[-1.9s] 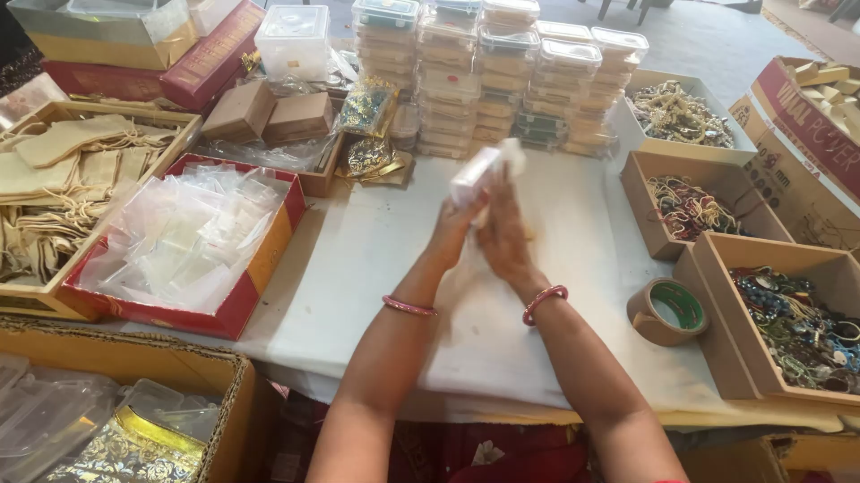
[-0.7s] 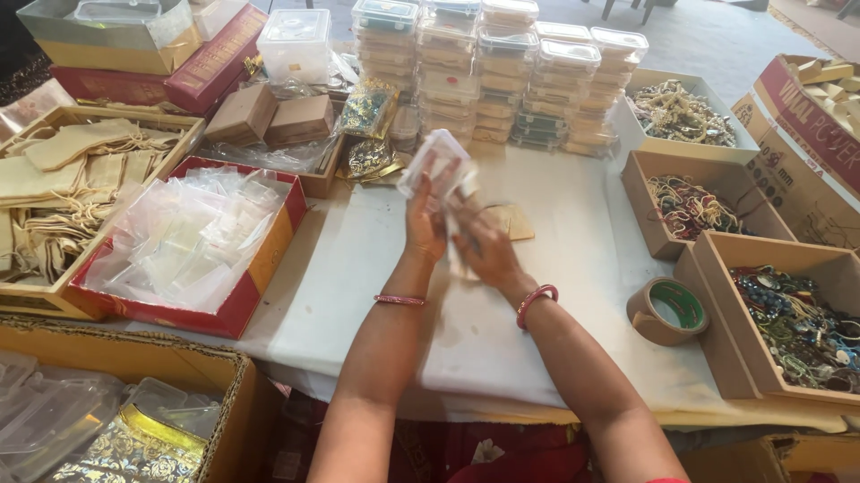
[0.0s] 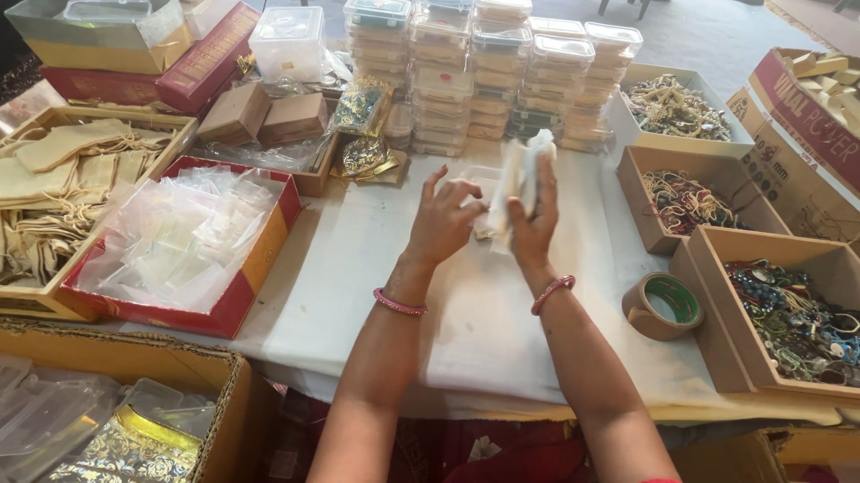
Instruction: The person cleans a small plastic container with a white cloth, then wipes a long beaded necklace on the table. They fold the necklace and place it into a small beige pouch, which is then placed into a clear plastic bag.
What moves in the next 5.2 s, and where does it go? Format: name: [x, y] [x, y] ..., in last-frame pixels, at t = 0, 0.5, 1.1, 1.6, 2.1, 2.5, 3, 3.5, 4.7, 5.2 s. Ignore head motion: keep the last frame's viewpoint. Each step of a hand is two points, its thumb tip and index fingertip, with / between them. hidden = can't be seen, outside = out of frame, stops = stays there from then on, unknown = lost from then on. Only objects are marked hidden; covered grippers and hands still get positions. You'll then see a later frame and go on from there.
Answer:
small clear plastic container with red sticker: [486, 199] [485, 190] [455, 172] [480, 184] [455, 177] [449, 182] [455, 175] [473, 184] [473, 196] [478, 195]
white cloth: [528, 168] [474, 217] [466, 194] [480, 254] [455, 238] [469, 210] [454, 215] [474, 238] [469, 181] [475, 178]
left hand: [474, 211]/[484, 209] [446, 172]/[439, 157] [445, 183]/[458, 172] [471, 196]/[474, 185] [436, 189]/[452, 171] [424, 185]/[448, 176] [445, 179]/[456, 177] [462, 186]/[470, 183] [441, 183]/[468, 200] [455, 187]/[478, 183]
right hand: [511, 195]/[542, 156] [476, 211]/[476, 189] [454, 221]/[449, 199] [467, 223]/[469, 200] [455, 233]/[445, 207] [472, 228]/[459, 223] [469, 226]/[452, 209] [458, 236]/[460, 215] [466, 228]/[447, 203] [474, 221]/[463, 206]

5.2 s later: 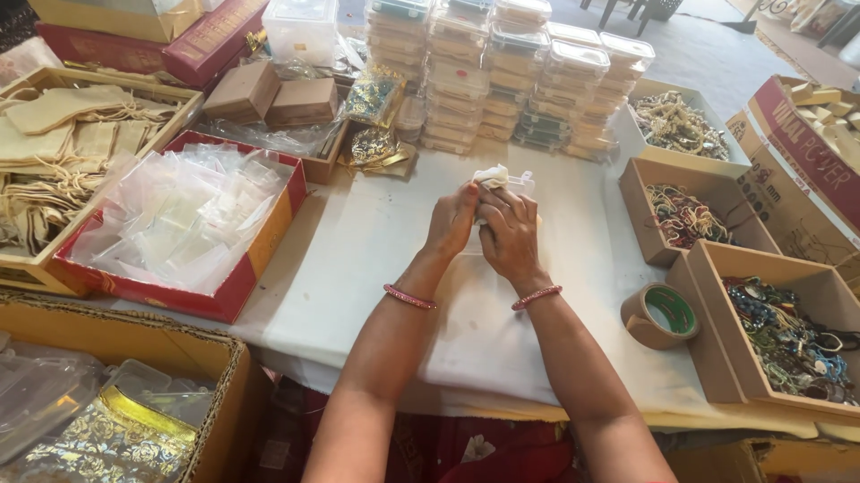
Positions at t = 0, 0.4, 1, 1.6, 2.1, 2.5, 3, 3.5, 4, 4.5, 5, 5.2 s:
small clear plastic container with red sticker: [492, 196] [484, 200] [488, 205] [488, 196] [477, 186] [489, 188] [486, 196] [490, 195] [490, 194] [475, 189] [487, 188] [485, 191]
white cloth: [490, 178] [498, 184] [502, 185] [492, 208] [478, 231] [553, 237] [516, 207] [493, 193] [514, 187] [475, 211] [478, 199] [475, 206]
left hand: [471, 186]/[491, 184] [473, 182]/[486, 181] [478, 185]/[491, 185] [470, 184]/[485, 182] [477, 187]/[471, 167] [470, 182]/[493, 183] [455, 176]/[480, 179] [462, 174]/[492, 187] [468, 183]/[491, 186] [449, 178]/[469, 172] [448, 172]/[483, 177] [459, 174]/[486, 181]
right hand: [486, 222]/[477, 206] [499, 212]/[497, 189] [512, 208]/[515, 191] [492, 222]/[496, 207] [476, 229]/[469, 214] [502, 211]/[500, 204] [515, 203]/[518, 193] [487, 226]/[467, 208] [508, 209]/[508, 182] [468, 236]/[463, 215] [464, 230]/[455, 203] [481, 230]/[468, 225]

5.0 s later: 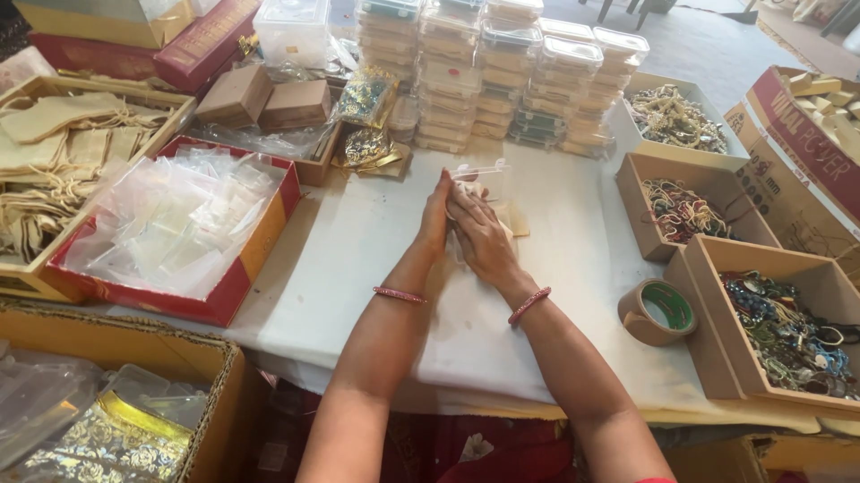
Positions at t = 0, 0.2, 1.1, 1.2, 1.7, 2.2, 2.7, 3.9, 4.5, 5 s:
small clear plastic container with red sticker: [480, 185] [478, 188] [483, 202] [485, 202] [463, 179] [457, 176] [460, 177] [447, 180] [462, 176] [438, 188]
white cloth: [470, 196] [467, 203] [502, 183] [500, 181] [460, 205] [463, 206] [460, 200] [455, 228] [471, 243] [553, 178]
left hand: [441, 170]/[476, 175] [452, 171]/[480, 179] [468, 180]/[485, 182] [469, 179]/[484, 175] [431, 169]/[456, 159] [428, 170]/[459, 169] [425, 171]/[467, 178] [407, 174]/[451, 175] [457, 181]/[466, 162] [431, 185]/[432, 165]
right hand: [457, 227]/[448, 200] [474, 227]/[461, 222] [500, 201]/[496, 181] [504, 199]/[507, 175] [473, 226]/[453, 218] [471, 223]/[454, 211] [463, 228]/[449, 215] [464, 238]/[452, 230] [471, 224]/[463, 211] [538, 194]/[531, 195]

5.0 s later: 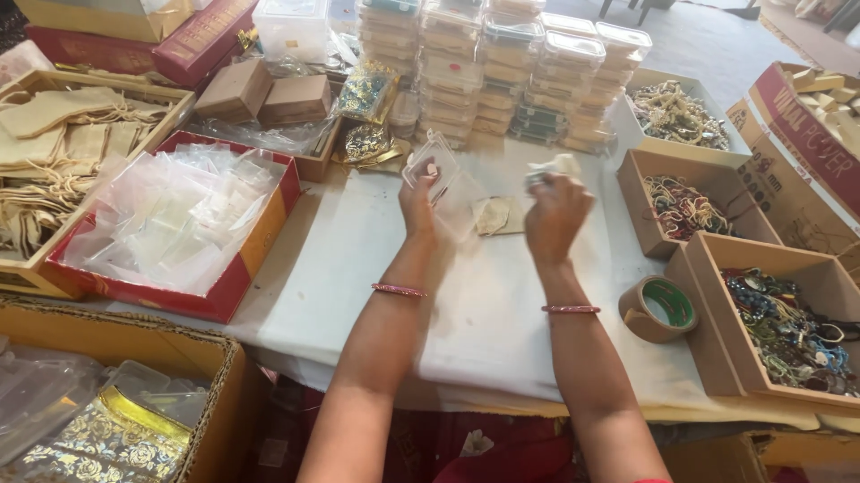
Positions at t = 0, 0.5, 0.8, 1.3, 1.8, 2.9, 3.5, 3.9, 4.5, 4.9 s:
small clear plastic container with red sticker: [438, 181] [423, 182] [460, 204] [460, 222] stops
white cloth: [554, 172] [582, 224] stops
small beige pouch: [499, 216] [495, 204] [501, 166] [465, 206] [462, 207] [466, 210] [462, 219] [463, 224] [455, 222] [462, 214]
left hand: [430, 178]/[432, 158] [409, 168]/[382, 151] [439, 180]/[417, 149] [473, 224]/[455, 197] [458, 196]/[441, 193] [467, 207]/[453, 197] [460, 207]/[458, 192] [463, 215]/[455, 192] [465, 228]/[432, 230] [468, 214]/[445, 205]
right hand: [538, 188]/[531, 188] [489, 222]/[491, 213] [513, 191]/[512, 180] [478, 208]/[474, 199] [477, 210]/[478, 191] [494, 205]/[476, 186] [473, 210]/[463, 204] [472, 218]/[464, 209] [469, 222]/[466, 217] [473, 209]/[477, 202]

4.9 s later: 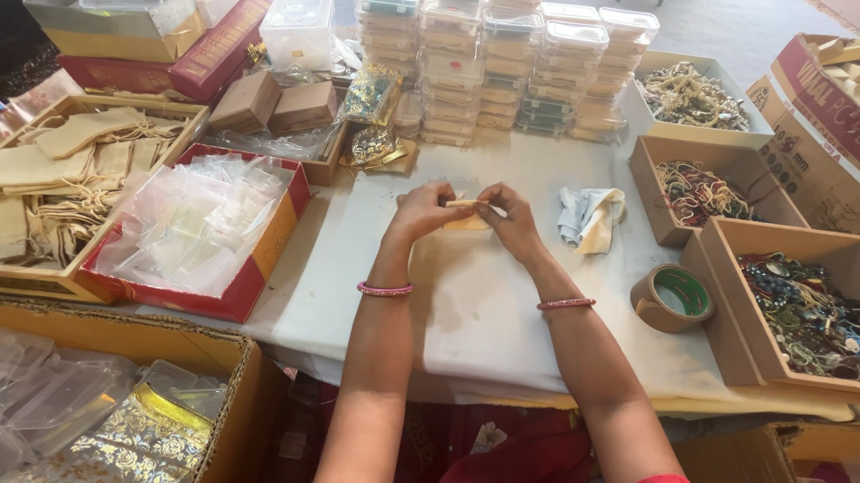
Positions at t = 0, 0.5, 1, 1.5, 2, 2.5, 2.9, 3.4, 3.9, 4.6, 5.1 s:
small clear plastic container with red sticker: [464, 219] [464, 219] [464, 219] [466, 218] [460, 229] [457, 228] [451, 230] [506, 169] [508, 138] stops
small beige pouch: [465, 213] [459, 217] [470, 221] [469, 225] [460, 231] [458, 232] [450, 232] hidden hidden [510, 140] [510, 140]
left hand: [472, 212]/[450, 205] [455, 220]/[450, 208] [459, 232]/[454, 208] [457, 239]/[431, 145] [458, 214]/[437, 189] [456, 204]/[442, 179] [445, 193]/[442, 197] [498, 261]/[495, 213] [499, 259]/[495, 220] [509, 261]/[504, 224] [524, 248]/[503, 215]
right hand: [477, 208]/[481, 201] [472, 222]/[469, 213] [487, 204]/[487, 186] [519, 177]/[499, 176] [471, 228]/[484, 229] [463, 241]/[483, 230] [449, 244]/[455, 220] [518, 187]/[504, 172] [500, 141]/[503, 141] [734, 191]/[726, 183] [699, 210]/[703, 199]

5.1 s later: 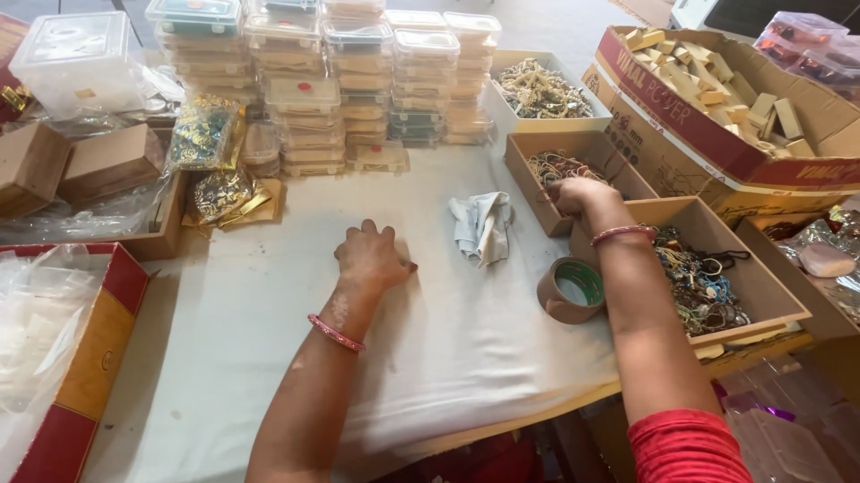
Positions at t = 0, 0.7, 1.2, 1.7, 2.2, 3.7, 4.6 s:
grey-green beaded necklace: hidden hidden hidden hidden hidden [559, 182] [460, 200]
left hand: [415, 270]/[386, 240] [412, 254]/[385, 230] [413, 250]/[386, 224] [416, 248]/[387, 218] [416, 257]/[387, 229] [418, 258]/[388, 236] [403, 255]/[382, 236]
right hand: [556, 194]/[557, 183] [609, 159]/[616, 149] [559, 171]/[557, 159] [563, 167]/[560, 165] [560, 187]/[564, 168] [573, 167]/[566, 164] [482, 123]/[483, 95]

